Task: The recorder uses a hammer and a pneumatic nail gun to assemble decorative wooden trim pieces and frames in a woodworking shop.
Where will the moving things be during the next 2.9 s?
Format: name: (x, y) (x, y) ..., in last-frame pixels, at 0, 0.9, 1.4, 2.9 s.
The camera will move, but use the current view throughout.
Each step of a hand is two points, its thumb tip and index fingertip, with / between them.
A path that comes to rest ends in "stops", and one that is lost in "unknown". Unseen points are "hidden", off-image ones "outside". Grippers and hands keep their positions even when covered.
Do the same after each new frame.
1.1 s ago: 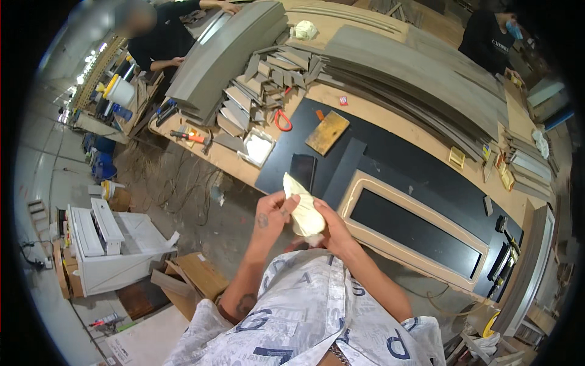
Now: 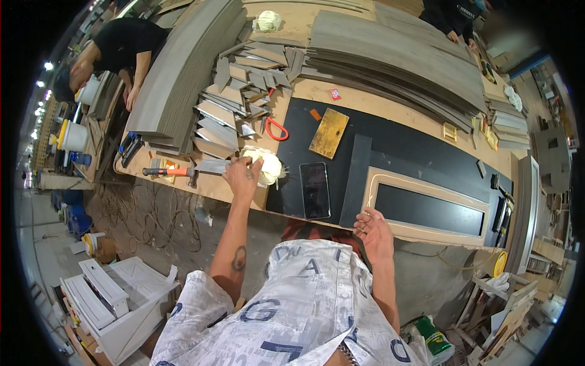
left hand: (261, 163)/(252, 162) (271, 173)/(265, 184) (381, 209)/(373, 211) (332, 272)/(331, 282)
right hand: (379, 216)/(367, 210) (412, 247)/(406, 244) (483, 233)/(477, 240) (454, 91)/(449, 98)

